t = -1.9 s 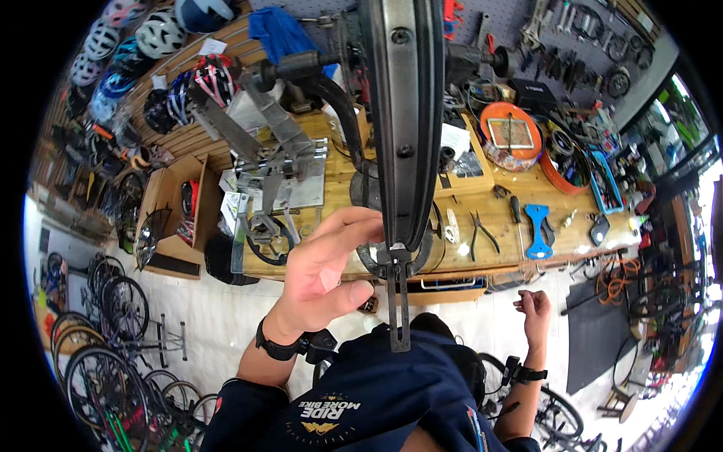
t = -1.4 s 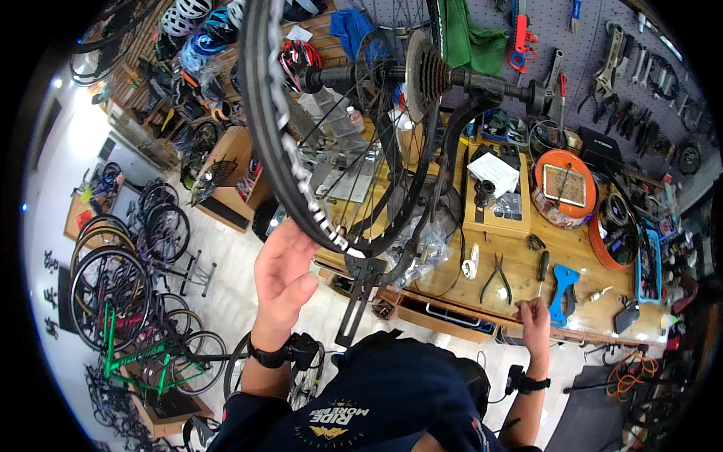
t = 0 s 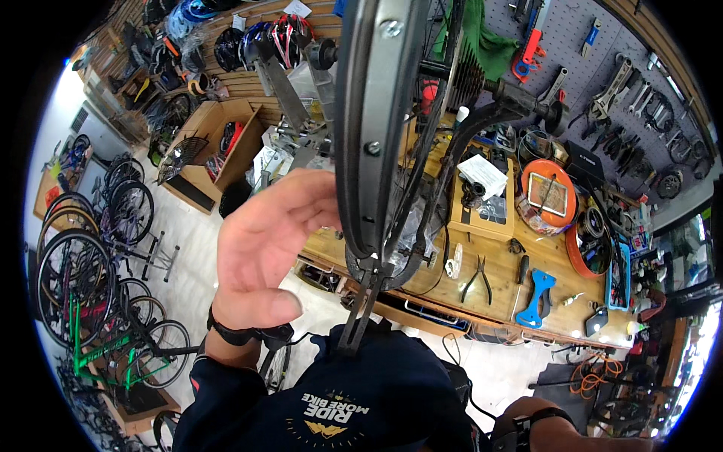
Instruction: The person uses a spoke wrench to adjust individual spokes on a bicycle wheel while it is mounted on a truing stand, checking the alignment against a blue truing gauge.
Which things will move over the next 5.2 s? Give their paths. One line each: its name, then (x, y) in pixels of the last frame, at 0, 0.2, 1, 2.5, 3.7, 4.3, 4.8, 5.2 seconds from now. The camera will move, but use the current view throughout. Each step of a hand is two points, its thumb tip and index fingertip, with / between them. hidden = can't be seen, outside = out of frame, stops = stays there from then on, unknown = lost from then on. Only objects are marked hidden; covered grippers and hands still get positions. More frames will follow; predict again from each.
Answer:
black bicycle wheel: (390, 124) (388, 116) (385, 125) (363, 111) (384, 95) (394, 84) (396, 78) (385, 105)
left hand: (286, 328)/(330, 171) (218, 249)/(293, 136) (298, 189)/(345, 156) (387, 201)/(398, 186) (391, 210)/(395, 186) (394, 210)/(400, 192) (388, 225)/(387, 206) (410, 228)/(400, 213)

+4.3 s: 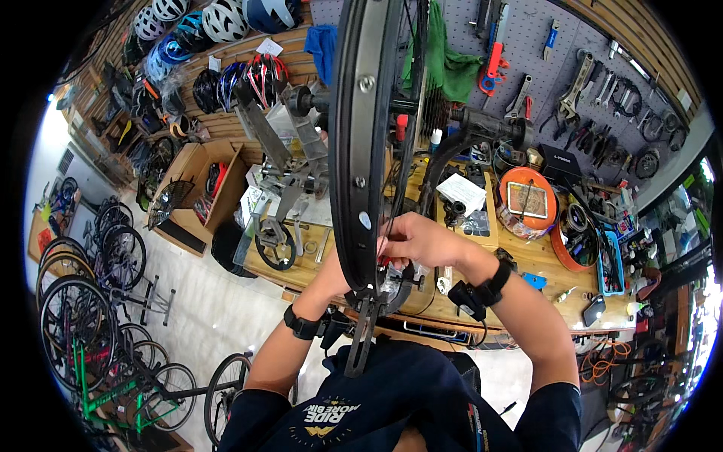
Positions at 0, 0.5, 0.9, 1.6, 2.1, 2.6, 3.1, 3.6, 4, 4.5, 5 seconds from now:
black bicycle wheel: (375, 136) (377, 130) (372, 159) stops
red spoke wrench: (385, 259) (386, 244) (383, 244) (380, 253) stops
left hand: (384, 241)/(388, 223) (380, 256)/(377, 238) (400, 255)/(389, 243) (380, 252)/(398, 246) (399, 258)/(381, 244) (371, 242)/(404, 240) (394, 257)/(388, 251) (402, 254)/(399, 242) (377, 245)/(396, 246) (401, 257)/(379, 247) (391, 257)/(404, 241)
right hand: (377, 251)/(376, 255) (392, 246)/(393, 246) (414, 241)/(412, 239) (438, 264)/(438, 263) (441, 265)/(440, 265) (401, 269)/(385, 245) (404, 260)/(394, 234) (425, 258)/(413, 239) (424, 265)/(415, 253) (432, 265)/(424, 252) (428, 262)/(420, 250)

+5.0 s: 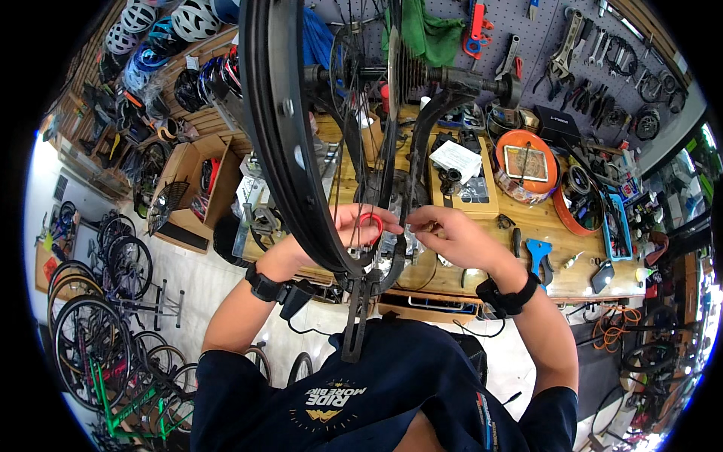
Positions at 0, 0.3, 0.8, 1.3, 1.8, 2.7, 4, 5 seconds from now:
red spoke wrench: (368, 228) (358, 226) (365, 224) (372, 220) (394, 198) (385, 226) (379, 219) (371, 230)
left hand: (378, 232)/(393, 214) (354, 222)/(387, 212) (378, 243)/(376, 230) (388, 230)/(379, 214) (371, 190)/(375, 181) (368, 184)/(374, 177) (363, 201)/(376, 190) (366, 201)/(377, 188)
right hand: (421, 234)/(412, 222) (418, 235)/(410, 224) (421, 232)/(413, 222) (376, 219)/(385, 227) (402, 200)/(409, 196) (392, 226)/(380, 221) (363, 224)/(377, 226) (362, 231)/(369, 240)

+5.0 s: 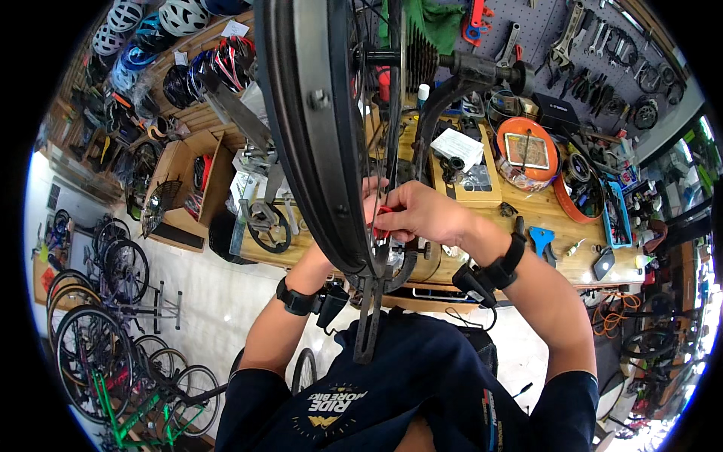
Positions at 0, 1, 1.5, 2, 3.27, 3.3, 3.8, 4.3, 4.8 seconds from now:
black bicycle wheel: (333, 127) (336, 110) (335, 118) (329, 116) (338, 115) (338, 114) (339, 119) (342, 118) (328, 117)
left hand: (375, 192)/(383, 178) (393, 218)/(389, 205) (393, 212)/(385, 218) (377, 206)/(405, 208) (402, 219)/(409, 210) (401, 218)/(411, 211) (394, 227)/(384, 224) (380, 210)/(405, 206) (388, 213)/(382, 219)
right hand: (371, 224)/(378, 234) (407, 194)/(403, 178) (389, 186)/(396, 154) (388, 206)/(393, 166) (383, 204)/(396, 175) stops

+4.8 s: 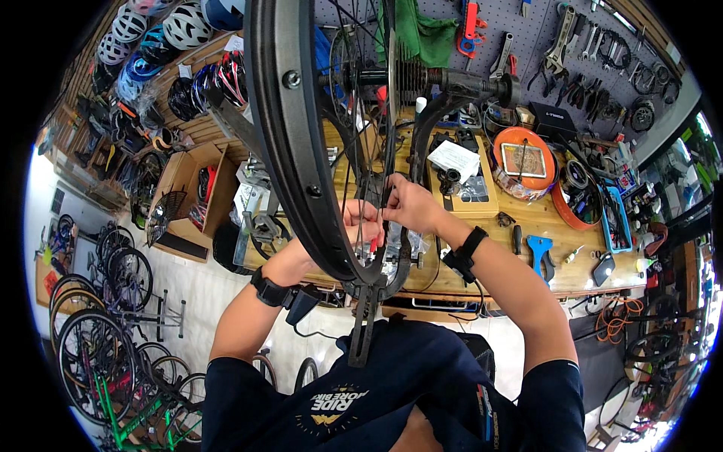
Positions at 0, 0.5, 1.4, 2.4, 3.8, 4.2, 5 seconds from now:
black bicycle wheel: (325, 133) (336, 135) (339, 124) (329, 134) (321, 136) (319, 133) (328, 130)
red spoke wrench: (375, 241) (377, 228) (370, 235) (388, 197) (379, 228) stops
left hand: (381, 225)/(377, 231) (400, 230)/(372, 237) (376, 232)/(390, 231) (338, 173)/(363, 168) (375, 208)/(375, 172) (375, 209)/(377, 171) (392, 228)/(368, 227)
right hand: (379, 215)/(390, 190) (383, 208)/(393, 184) (407, 224)/(405, 212) (397, 194)/(396, 187) (368, 232)/(379, 220) (368, 237)/(372, 226) (400, 201)/(404, 185)

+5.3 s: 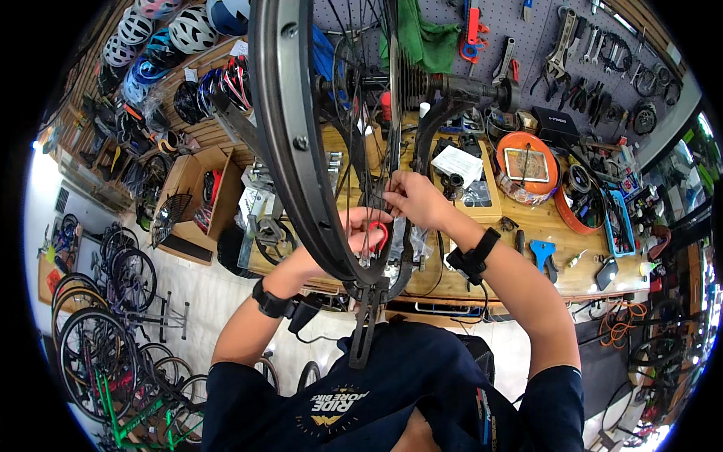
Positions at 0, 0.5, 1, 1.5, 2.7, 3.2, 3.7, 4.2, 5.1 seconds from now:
left hand: (383, 234)/(388, 225) (387, 233)/(382, 227) (381, 241)/(395, 229) (401, 235)/(375, 230) (378, 239)/(384, 233) (398, 239)/(394, 227) (397, 231)/(387, 218) (360, 231)/(393, 229) (392, 233)/(387, 235)

